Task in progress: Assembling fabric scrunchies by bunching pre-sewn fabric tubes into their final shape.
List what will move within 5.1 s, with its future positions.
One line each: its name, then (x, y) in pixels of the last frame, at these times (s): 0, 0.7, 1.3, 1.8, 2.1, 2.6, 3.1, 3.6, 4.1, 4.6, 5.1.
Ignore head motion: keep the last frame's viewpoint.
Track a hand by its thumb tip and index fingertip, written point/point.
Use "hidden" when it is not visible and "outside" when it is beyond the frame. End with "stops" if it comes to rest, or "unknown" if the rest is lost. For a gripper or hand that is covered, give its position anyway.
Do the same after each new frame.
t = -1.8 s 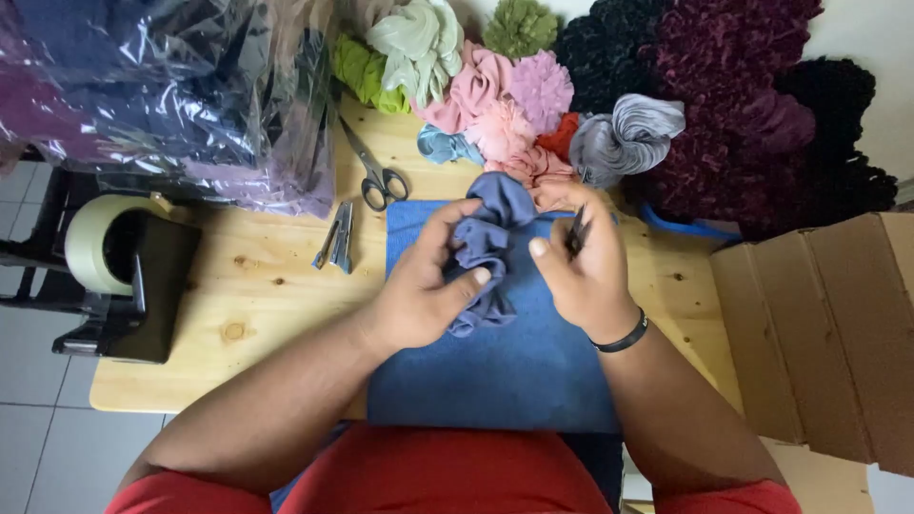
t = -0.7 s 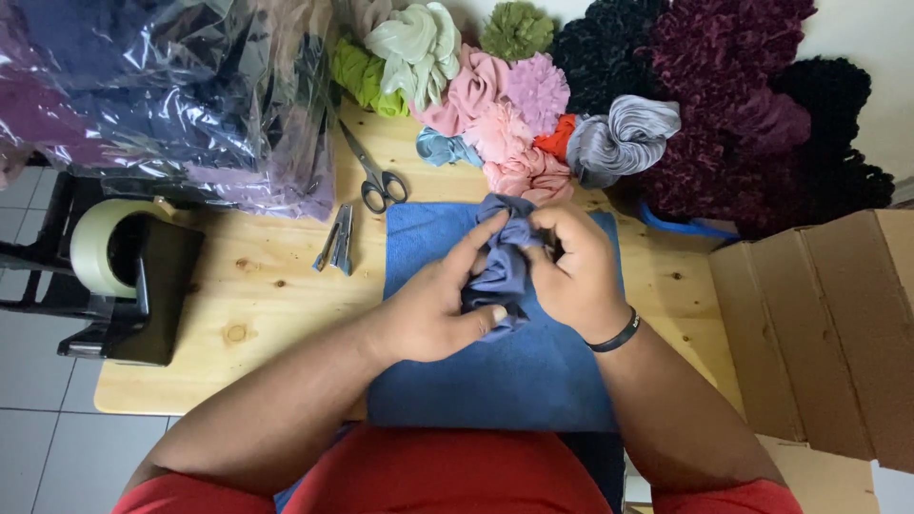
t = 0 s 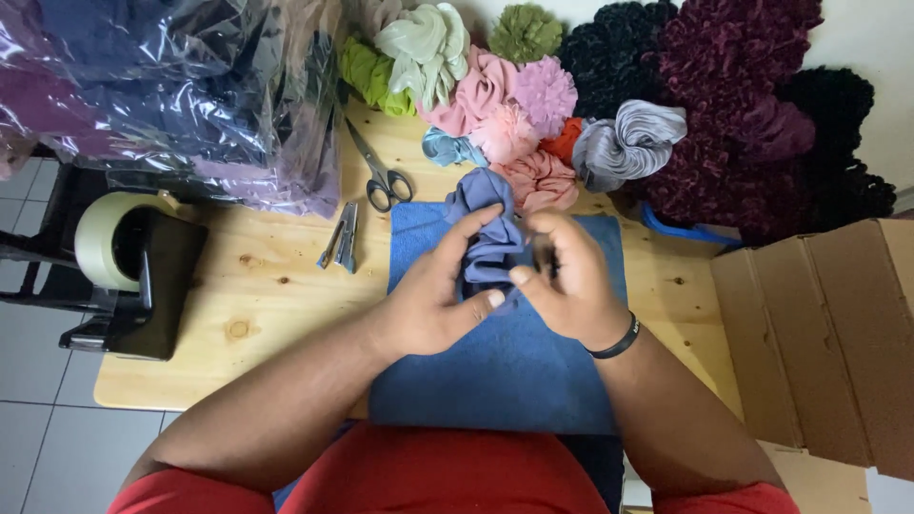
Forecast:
blue-purple fabric scrunchie: (488, 236) (486, 238) (485, 243) (485, 244) (486, 245) (487, 248) (491, 258) (494, 271) (484, 242) stops
small black thread snips: (548, 261) (530, 268) (527, 282) (525, 281) (526, 280) (544, 262) (544, 233) (541, 261) (556, 235) (533, 249) (531, 263)
left hand: (493, 295)/(497, 210) (502, 302)/(509, 221) (502, 283)/(516, 222) (500, 285)/(517, 227) (501, 284)/(517, 224) (497, 279)/(510, 214) (490, 273)/(498, 203) (503, 295)/(505, 211) (494, 290)/(506, 217) (506, 298)/(510, 209) (505, 312)/(508, 210)
right hand: (505, 267)/(522, 224) (497, 271)/(502, 262) (495, 277)/(496, 280) (495, 278)/(498, 279) (495, 279)/(497, 280) (524, 268)/(509, 240) (533, 239)/(517, 206) (512, 254)/(511, 250) (556, 237)/(528, 223) (540, 242)/(501, 237) (497, 261)/(502, 251)

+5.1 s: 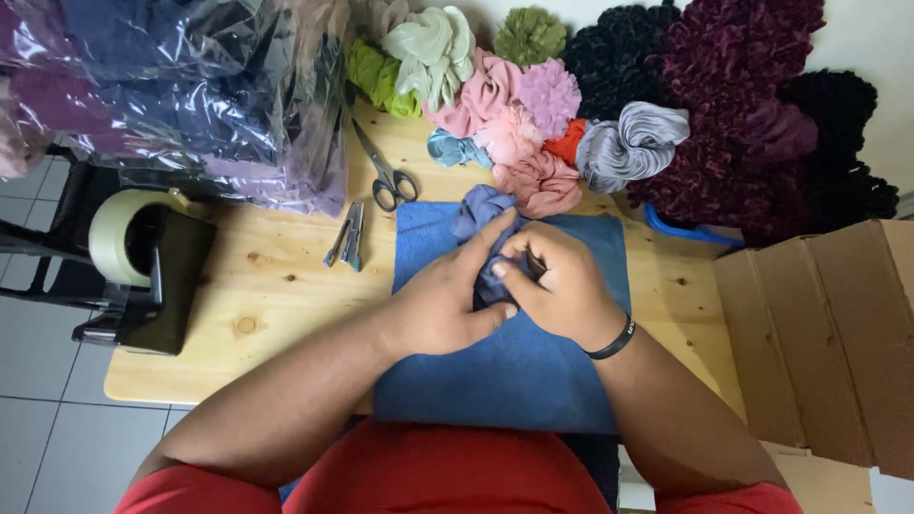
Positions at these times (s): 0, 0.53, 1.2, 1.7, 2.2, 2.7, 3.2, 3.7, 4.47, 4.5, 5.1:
blue-purple fabric scrunchie: (490, 240) (502, 245) (489, 239) (484, 235) (490, 246) (483, 230) (486, 232) (483, 220) (484, 222) (485, 226) (488, 230)
small black thread snips: (533, 264) (564, 235) (547, 256) (541, 241) (537, 262) (549, 240) (539, 264) (557, 216) (531, 255) (534, 257) (546, 244)
left hand: (508, 312)/(510, 212) (496, 272)/(515, 235) (501, 284)/(511, 216) (487, 264)/(503, 223) (498, 281)/(503, 217) (488, 278)/(501, 222) (494, 280)/(507, 213) (487, 277)/(511, 229) (490, 281)/(501, 198) (492, 282)/(502, 197) (493, 288)/(509, 229)
right hand: (500, 263)/(505, 253) (576, 228)/(539, 218) (515, 248)/(517, 239) (536, 238)/(509, 215) (509, 255)/(507, 247) (539, 232)/(515, 230) (511, 256)/(507, 251) (546, 224)/(535, 229) (507, 258)/(510, 249) (511, 253)/(512, 249) (526, 235)/(526, 241)

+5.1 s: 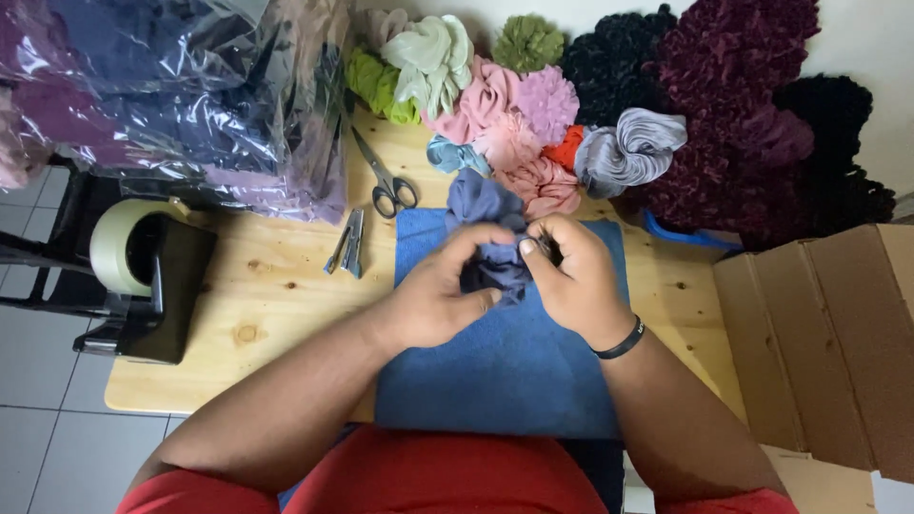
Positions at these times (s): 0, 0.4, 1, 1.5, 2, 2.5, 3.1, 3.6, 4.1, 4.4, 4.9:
blue-purple fabric scrunchie: (490, 236) (488, 233) (491, 230) (482, 224) (485, 227) (479, 218) (491, 242) (499, 239) (482, 226) (480, 231) (492, 222)
small black thread snips: (547, 248) (541, 260) (560, 244) (528, 268) (550, 250) (523, 269) (548, 267) (550, 253) (538, 267) (535, 264) (543, 251)
left hand: (495, 293)/(510, 235) (490, 282)/(510, 221) (502, 286)/(514, 231) (492, 278)/(500, 216) (497, 284)/(513, 243) (487, 283)/(505, 227) (496, 290)/(506, 240) (493, 292)/(496, 271) (482, 253)/(505, 225) (476, 245)/(506, 222) (495, 284)/(495, 284)
right hand: (527, 240)/(527, 246) (505, 271)/(518, 238) (547, 240)/(526, 224) (500, 286)/(500, 252) (524, 247)/(519, 237) (511, 270)/(498, 260) (514, 280)/(517, 254) (530, 250)/(533, 244) (517, 258)/(504, 255) (510, 272)/(512, 246) (522, 246)/(525, 251)

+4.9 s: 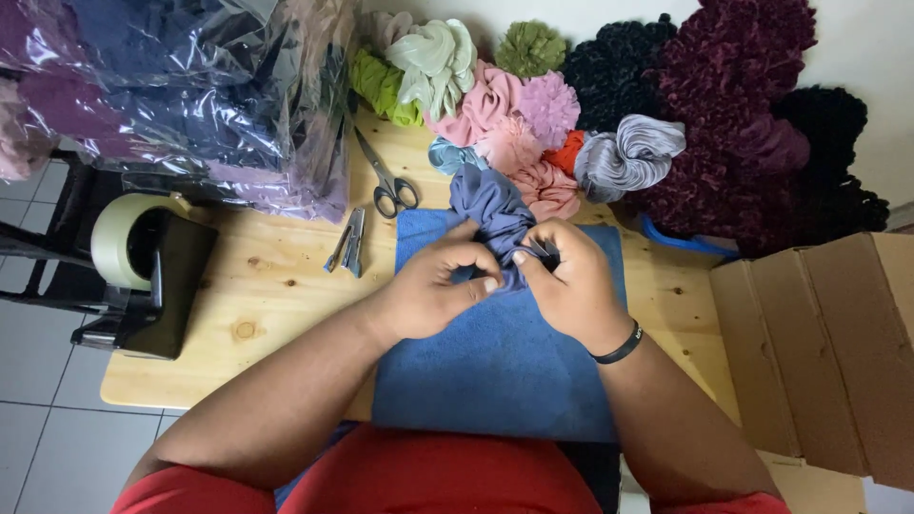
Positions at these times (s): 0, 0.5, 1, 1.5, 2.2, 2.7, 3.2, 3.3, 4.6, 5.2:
blue-purple fabric scrunchie: (493, 223) (478, 211) (473, 220) (484, 242) (477, 235) (479, 239) (479, 237) (477, 237) (493, 262) (474, 243)
small black thread snips: (543, 253) (550, 236) (544, 251) (535, 262) (522, 300) (524, 293) (537, 261) (540, 262) (531, 272) (529, 270)
left hand: (494, 284)/(495, 284) (482, 265)/(497, 214) (474, 242)/(492, 202) (507, 285)/(508, 239) (473, 247)/(477, 214) (469, 237)/(473, 215) (485, 254)/(481, 222) (477, 244)/(473, 219) (499, 267)/(493, 232) (493, 237)/(475, 203)
right hand: (522, 247)/(525, 252) (554, 238)/(530, 232) (541, 243)/(519, 244) (508, 266)/(508, 243) (492, 312)/(472, 290) (504, 283)/(494, 277) (523, 264)/(511, 242) (530, 262)/(506, 246) (505, 270)/(507, 263) (511, 272)/(495, 269)

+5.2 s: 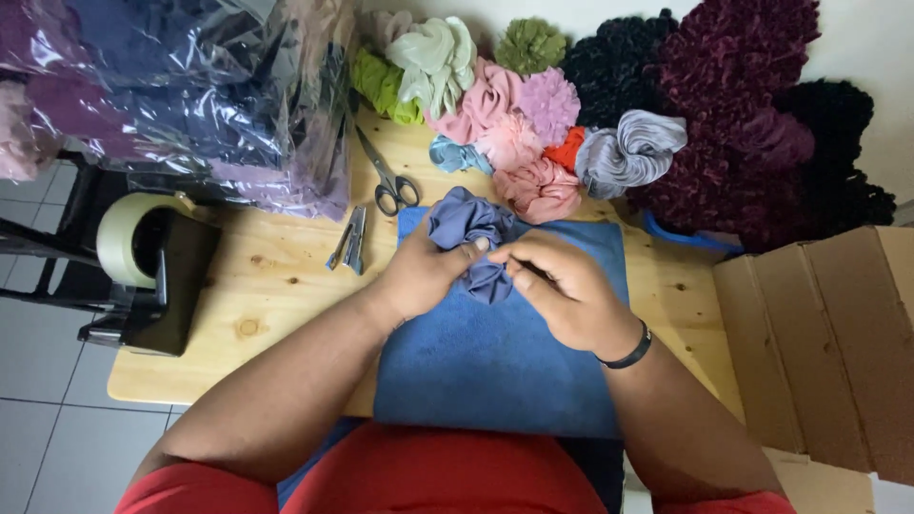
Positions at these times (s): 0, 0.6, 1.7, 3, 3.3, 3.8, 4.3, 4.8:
blue-purple fabric scrunchie: (474, 240) (482, 251) (462, 226) (471, 216) (487, 216) (490, 225) (496, 222) (500, 233)
small black thread snips: (528, 267) (526, 271) (525, 281) (510, 279) (529, 258) (528, 248) (533, 251) (539, 248)
left hand: (493, 234)/(476, 201) (504, 240)/(485, 232) (476, 218)/(465, 221) (472, 221)/(467, 233) (497, 255)/(483, 242) (483, 254)/(454, 183) (495, 266)/(491, 199) (495, 277)/(485, 206)
right hand: (510, 269)/(494, 265) (500, 268)/(506, 260) (490, 297)/(491, 263) (485, 294)/(488, 259) (507, 255)/(510, 248) (508, 242)/(502, 217) (514, 239)/(503, 223) (514, 242)/(518, 234)

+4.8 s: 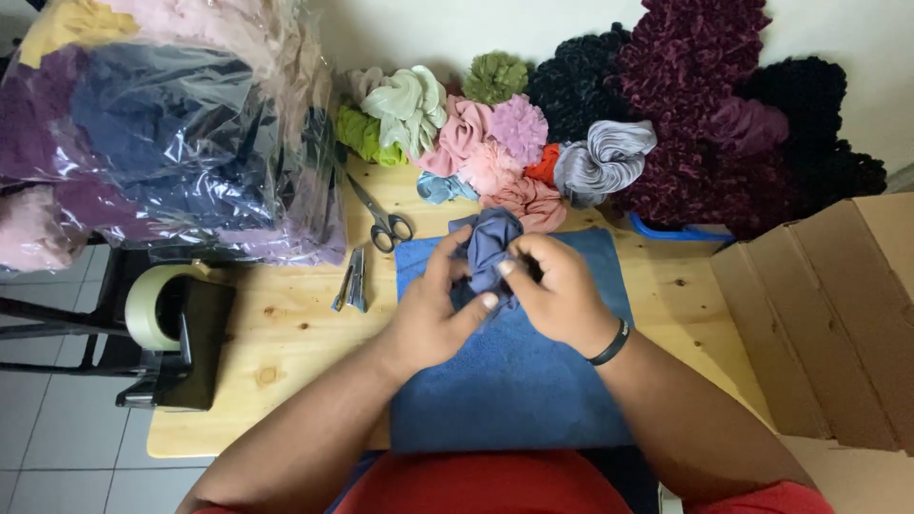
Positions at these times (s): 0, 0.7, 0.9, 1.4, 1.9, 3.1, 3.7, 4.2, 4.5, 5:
blue-purple fabric scrunchie: (488, 257) (471, 236) (476, 237) (482, 248) (481, 241) (484, 244) (487, 250) (481, 259) (490, 279) (496, 290)
small black thread snips: (528, 266) (534, 268) (520, 276) (537, 255) (517, 283) (524, 280) (541, 243) (539, 278) (536, 269) (549, 253)
left hand: (489, 300)/(470, 234) (483, 283)/(486, 248) (490, 291)/(488, 253) (486, 288)/(497, 259) (487, 298)/(487, 252) (489, 294)/(495, 245) (485, 295)/(495, 251) (474, 280)/(482, 248) (494, 319)/(498, 254) (495, 328)/(511, 271)
right hand: (504, 263)/(507, 255) (512, 267)/(502, 251) (493, 284)/(490, 248) (534, 254)/(506, 236) (501, 280)/(500, 269) (500, 280)/(501, 272) (540, 249)/(518, 230) (501, 293)/(503, 251) (513, 262)/(512, 258) (525, 245)/(523, 245)

